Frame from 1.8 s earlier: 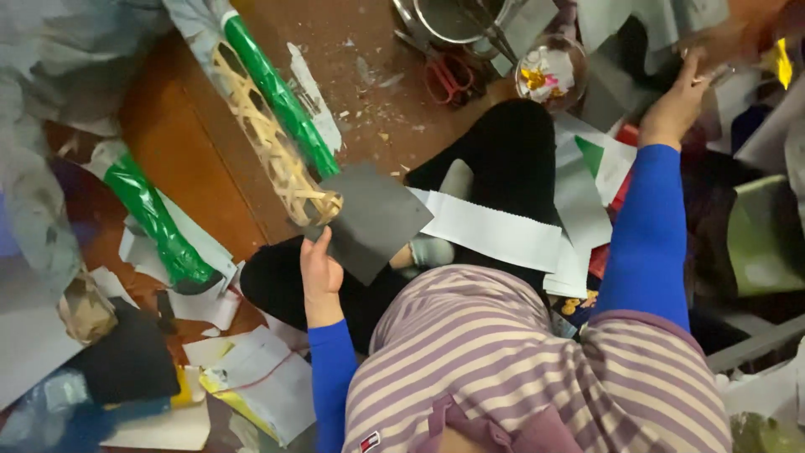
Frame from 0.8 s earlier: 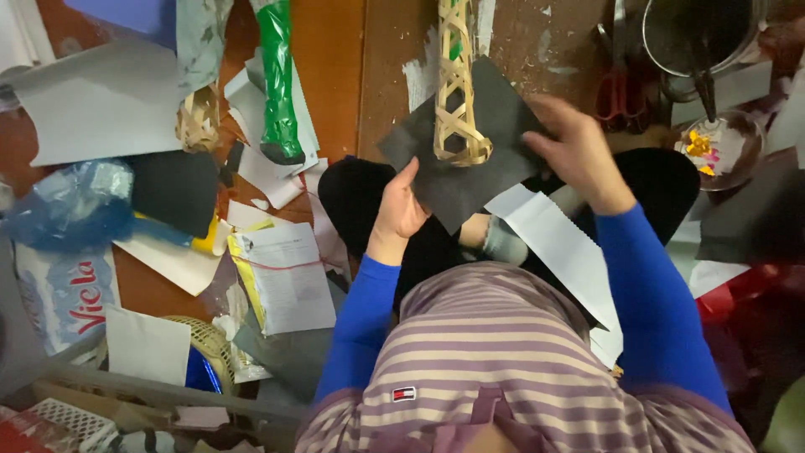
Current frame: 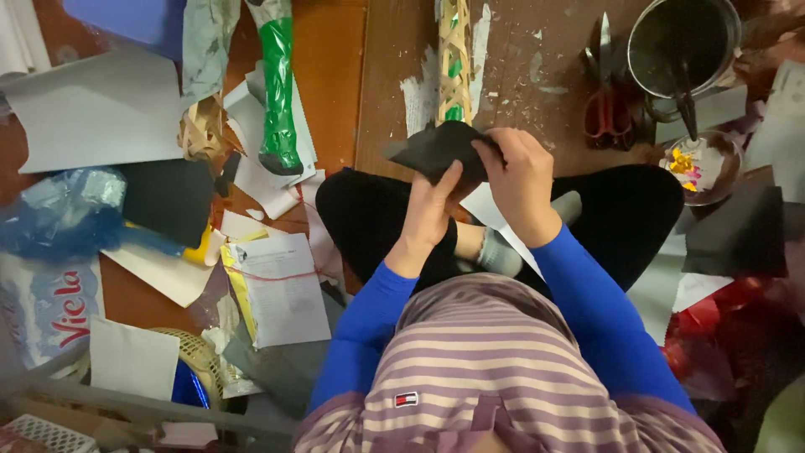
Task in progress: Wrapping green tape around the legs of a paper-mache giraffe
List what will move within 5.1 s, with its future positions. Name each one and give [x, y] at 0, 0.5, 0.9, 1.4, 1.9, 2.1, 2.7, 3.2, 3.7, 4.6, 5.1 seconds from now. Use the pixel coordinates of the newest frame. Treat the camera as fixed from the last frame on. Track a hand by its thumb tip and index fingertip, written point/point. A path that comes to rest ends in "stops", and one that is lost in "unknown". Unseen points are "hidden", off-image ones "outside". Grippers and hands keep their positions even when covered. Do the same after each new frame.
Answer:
paper-mache giraffe figure: [454, 63] [453, 63] [456, 64] [453, 61] [455, 58] [459, 56] [462, 54] [446, 53] [458, 65] outside outside
black paper square: [443, 151] [464, 143] [460, 144] [466, 153] [482, 152] [491, 155] [464, 155] [462, 160] [465, 155] [468, 156] [469, 161]
green strip with white backing: [503, 226] [503, 226] [503, 226] [503, 226] [503, 226] [554, 245] [513, 217] [513, 217] [576, 270] [603, 195] [607, 155]
left hand: [462, 161]/[444, 140] [466, 114]/[452, 112] [451, 117]/[444, 92] [468, 122]/[452, 89] [479, 125]/[449, 91] [483, 127]/[453, 90] [466, 124]/[464, 96] [470, 130]/[462, 95] [486, 124]/[465, 99] [487, 125]/[468, 98] [493, 133]/[469, 98]
right hand: [477, 139]/[488, 138] [480, 129]/[490, 125] [479, 127]/[487, 124] [464, 113]/[477, 116] [539, 173]/[541, 162] [502, 203]/[498, 158] [460, 108]/[482, 57] [420, 69]/[453, 3] [500, 191]/[506, 170] [600, 91]/[598, 94] [642, 41]/[660, 28]

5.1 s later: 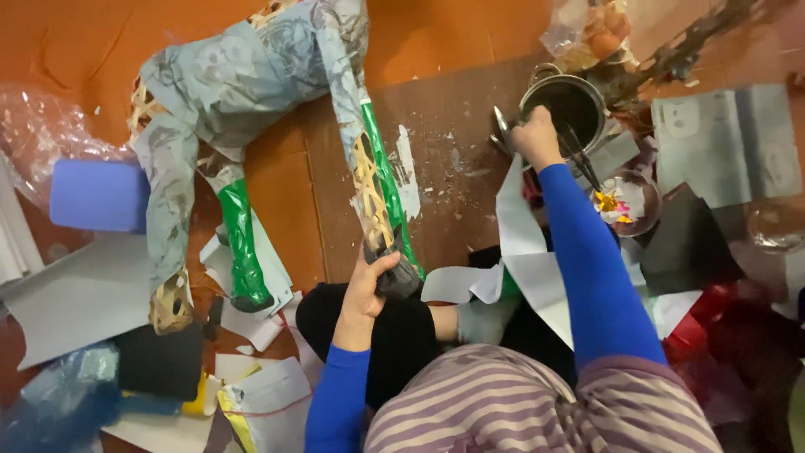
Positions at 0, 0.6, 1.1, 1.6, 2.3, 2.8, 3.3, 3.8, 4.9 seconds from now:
paper-mache giraffe figure: [245, 82] [359, 155] [364, 161] [371, 171] [371, 171] [365, 171] [368, 171] [376, 175] [364, 161]
black paper square: [399, 278] [395, 262] [383, 284] [404, 276] stops
green strip with white backing: [522, 233] [456, 218] [428, 264] [432, 247] [465, 224] [455, 224] [459, 211] [432, 210] [427, 199]
left hand: [409, 253]/[385, 226] [393, 231]/[375, 215] [349, 233]/[356, 222] [359, 249]/[360, 256] [372, 256]/[349, 238] [406, 249]/[383, 231] [412, 248]/[386, 230] [370, 245]/[387, 232] [403, 226]/[370, 203]
right hand: [519, 133]/[530, 119] [467, 187]/[456, 160] [377, 266]/[349, 259] [429, 266]/[425, 281] [446, 243]/[444, 236] [432, 240]/[433, 227] [447, 258]/[442, 235] [374, 248]/[395, 205] [413, 223]/[413, 236]

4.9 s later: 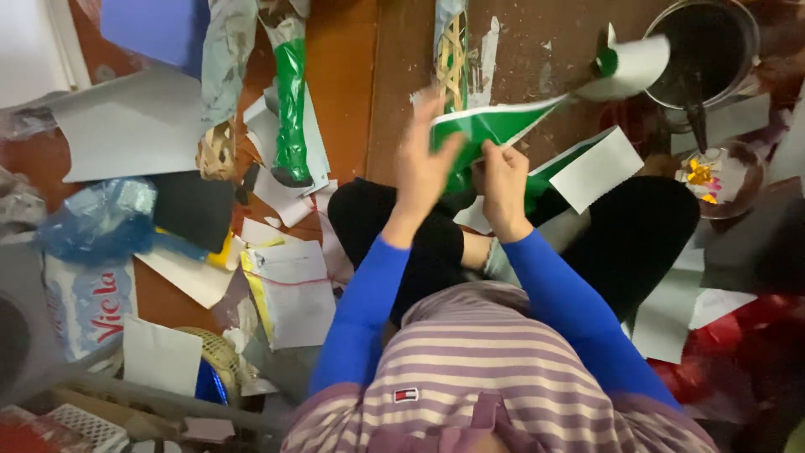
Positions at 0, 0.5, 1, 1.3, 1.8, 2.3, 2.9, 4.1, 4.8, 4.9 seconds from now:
paper-mache giraffe figure: [450, 57] [449, 63] [457, 60] [461, 58] [457, 49] [449, 43] [455, 45] [448, 34] [452, 39] [453, 41]
green strip with white backing: [522, 117] [554, 117] [540, 125] [481, 128] [381, 107] [539, 102] [492, 116] [472, 97] [449, 115] [449, 149]
left hand: [484, 142]/[455, 104] [472, 159]/[457, 146] [464, 148]/[441, 132] [445, 135]/[437, 129] [370, 87]/[304, 75] [477, 120]/[449, 85] [471, 142]/[438, 116] [467, 101]/[430, 84] [471, 120]/[440, 94] [458, 106]/[407, 85]
right hand: [486, 145]/[482, 159] [526, 140]/[534, 131] [453, 142]/[476, 99] [430, 144]/[446, 110] [441, 143]/[471, 103] [481, 131]/[478, 155] [473, 125]/[470, 108] [474, 103]/[476, 131] [441, 73]/[442, 80] [442, 75]/[441, 78]

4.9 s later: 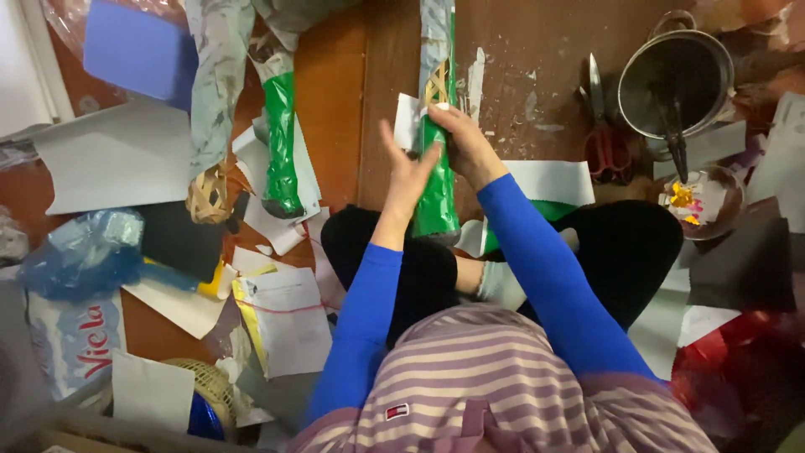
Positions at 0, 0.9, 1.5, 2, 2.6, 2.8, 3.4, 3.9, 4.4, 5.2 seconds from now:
paper-mache giraffe figure: [436, 69] [435, 82] [427, 124] [427, 127] [426, 109] [426, 110] outside outside outside outside
black paper square: [438, 239] [435, 235] [429, 239] [426, 238] [428, 229] [431, 228] [434, 230] [431, 237] [437, 253] [449, 254]
green strip with white backing: [435, 176] [433, 177] [428, 181] [426, 178] [427, 173] [430, 170] [431, 171] [432, 182] [440, 195] [445, 198]
green strip with white backing: [547, 193] [547, 193] [528, 201] [542, 191] [579, 270] [594, 302] [679, 331] [617, 171] [629, 156] [598, 128]
left hand: [443, 140]/[392, 117] [425, 118]/[413, 103] [425, 119]/[402, 117] [423, 116]/[397, 115] [423, 114]/[420, 111] [426, 112]/[403, 108] [426, 116]/[402, 111] [429, 122]/[413, 118] [437, 137]/[432, 124] [449, 138]/[439, 129]
right hand: [426, 106]/[425, 107] [431, 98]/[425, 106] [490, 175]/[486, 167] [487, 195]/[486, 195] [750, 430]/[714, 410] [707, 427]/[693, 409] [720, 301]/[738, 270] [631, 135]/[641, 130] [681, 72]/[680, 77] [620, 75]/[615, 57]

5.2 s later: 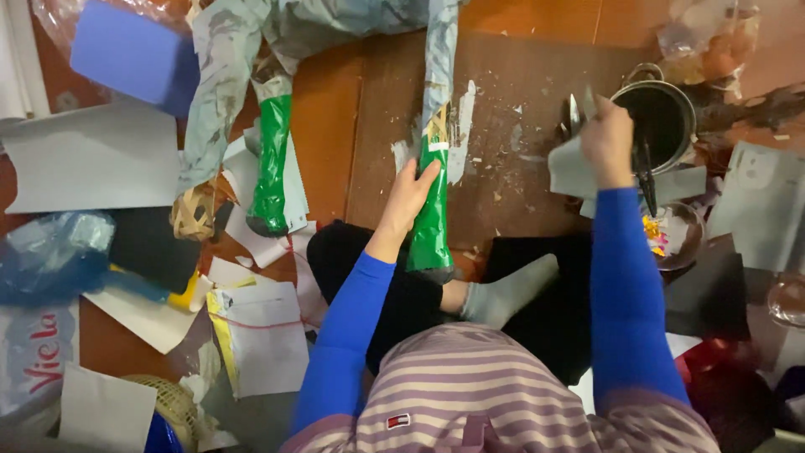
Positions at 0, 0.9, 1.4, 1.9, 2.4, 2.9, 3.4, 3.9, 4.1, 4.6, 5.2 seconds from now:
paper-mache giraffe figure: [333, 19] [340, 22] [350, 21] [348, 25] [348, 28] [345, 27] [353, 7] outside outside outside outside
black paper square: [434, 274] [436, 271] [438, 271] [442, 273] [442, 273] [438, 275] [445, 280] [445, 287] [436, 282] [427, 280] [427, 287]
green strip with white backing: [431, 220] [435, 224] [437, 221] [440, 224] [437, 224] [436, 225] [442, 235] [440, 240] [431, 236] [425, 234] [426, 241]
green strip with white backing: [574, 164] [479, 135] [504, 142] [509, 162] [509, 150] [520, 133] [514, 150] [385, 92] outside [512, 103] [445, 106]
left hand: [438, 164]/[428, 154] [444, 165]/[422, 155] [445, 162]/[423, 159] [447, 166]/[429, 158] [443, 168]/[423, 158] [447, 140]/[435, 132] [467, 155]/[439, 123] [383, 77]/[331, 45] [490, 52]/[505, 15] [460, 125]/[424, 98] [457, 118]/[407, 77]
right hand: [593, 117]/[589, 101] [477, 143]/[465, 136] [473, 134]/[477, 140] [476, 148]/[442, 160] [474, 126]/[478, 129] [477, 126]/[475, 150] [447, 121]/[445, 124] [431, 118]/[440, 116] [429, 139]/[452, 113] [470, 120]/[463, 132] [431, 87]/[428, 100]

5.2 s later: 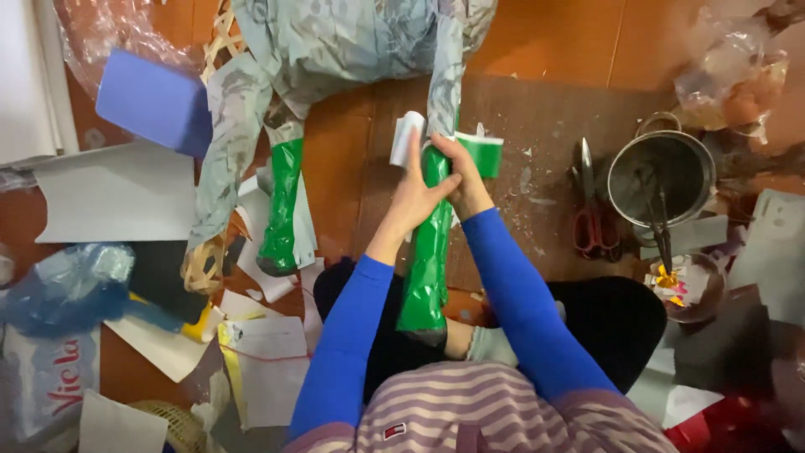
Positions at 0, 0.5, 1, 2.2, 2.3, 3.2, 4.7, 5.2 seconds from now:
paper-mache giraffe figure: [346, 44] [346, 43] [359, 41] [348, 33] [346, 31] [346, 30] [335, 50] [327, 41]
black paper square: [424, 336] [424, 329] [411, 333] [438, 333] [436, 334] [446, 342] [440, 353] [444, 356]
green strip with white backing: [425, 287] [426, 280] [414, 281] [435, 279] [433, 279] [442, 289] [434, 302] [439, 307]
green strip with white backing: [447, 151] [518, 98] [507, 132] [495, 76] [490, 85] [445, 97] [442, 140] [443, 141]
left hand: [457, 169]/[407, 126] [500, 130]/[531, 75] [457, 153]/[434, 125] [460, 103]/[430, 93] [474, 115]/[444, 99] [436, 70]/[397, 20] [436, 83]/[435, 50] [436, 115]/[438, 50]
right hand: [434, 130]/[431, 141] [460, 133]/[478, 150] [470, 143]/[468, 155] [474, 101]/[480, 126] [472, 106]/[476, 124] [454, 54]/[439, 65] [501, 161]/[501, 143] [499, 148]/[484, 122]

